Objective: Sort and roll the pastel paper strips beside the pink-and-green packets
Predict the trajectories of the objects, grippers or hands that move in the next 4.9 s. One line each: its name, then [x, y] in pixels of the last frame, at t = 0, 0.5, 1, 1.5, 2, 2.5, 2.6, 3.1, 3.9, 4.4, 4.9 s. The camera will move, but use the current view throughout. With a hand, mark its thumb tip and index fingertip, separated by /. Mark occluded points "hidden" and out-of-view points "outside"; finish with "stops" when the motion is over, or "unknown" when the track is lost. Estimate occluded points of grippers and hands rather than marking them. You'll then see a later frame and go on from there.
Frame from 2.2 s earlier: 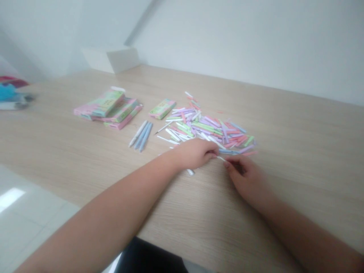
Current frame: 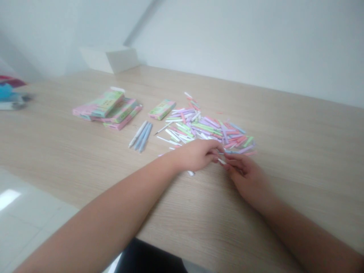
left hand: [216, 158]/[224, 154] [217, 159]/[225, 156] [217, 159]/[226, 156] [220, 161]/[224, 157] [221, 161]/[222, 160] [224, 166]/[227, 157] [224, 166]/[227, 157] [225, 153]/[222, 143] [209, 146]/[209, 146] [218, 136]/[218, 135] [223, 134]/[223, 128]
right hand: [224, 164]/[225, 156] [225, 164]/[222, 162] [227, 163]/[225, 163] [226, 163]/[227, 158] [226, 163]/[226, 159] [225, 169]/[216, 162] [225, 169]/[217, 160] [224, 165]/[219, 161] [220, 160]/[217, 159] [220, 162]/[216, 161] [223, 162]/[221, 161]

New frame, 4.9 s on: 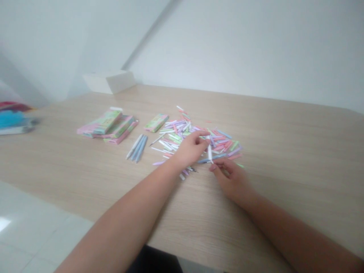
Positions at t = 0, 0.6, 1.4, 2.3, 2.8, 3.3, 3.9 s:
white pen barrel: [213, 164] [222, 162] [218, 166] [217, 160] stops
short white pen tube: [209, 152] [215, 154] [219, 155] [210, 145] hidden hidden [210, 148]
left hand: [209, 140]/[209, 135] [213, 145]/[211, 148] [218, 152]/[223, 141] [206, 139]/[206, 132] [201, 142]/[205, 139] [203, 145]/[205, 145] [201, 142]/[202, 145]
right hand: [212, 166]/[210, 165] [218, 162]/[217, 156] [211, 165]/[214, 158] [213, 162]/[211, 161] [216, 159]/[215, 159] [215, 160]/[213, 157] [214, 162]/[212, 161]

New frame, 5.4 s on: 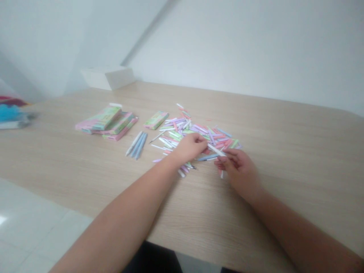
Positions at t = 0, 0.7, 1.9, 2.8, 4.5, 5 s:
white pen barrel: [225, 155] [223, 159] [213, 167] [208, 174] [198, 170] [198, 170]
short white pen tube: [215, 149] [238, 152] hidden hidden hidden hidden
left hand: [207, 144]/[206, 146] [209, 139]/[209, 143] [211, 172]/[215, 169] [211, 163]/[206, 164] unknown
right hand: [221, 157]/[221, 152] [231, 152]/[239, 146] [223, 170]/[231, 175] [223, 161]/[222, 159] [202, 163]/[197, 159] [197, 147]/[194, 147]

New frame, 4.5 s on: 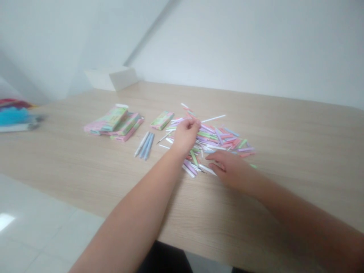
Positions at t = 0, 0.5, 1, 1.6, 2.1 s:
thin white pen refill: hidden hidden [197, 116] [204, 119] [207, 123]
right hand: [211, 163]/[206, 159] [205, 147]/[201, 148] [203, 152]/[201, 154] [205, 149]/[206, 151] [200, 152]/[201, 155]

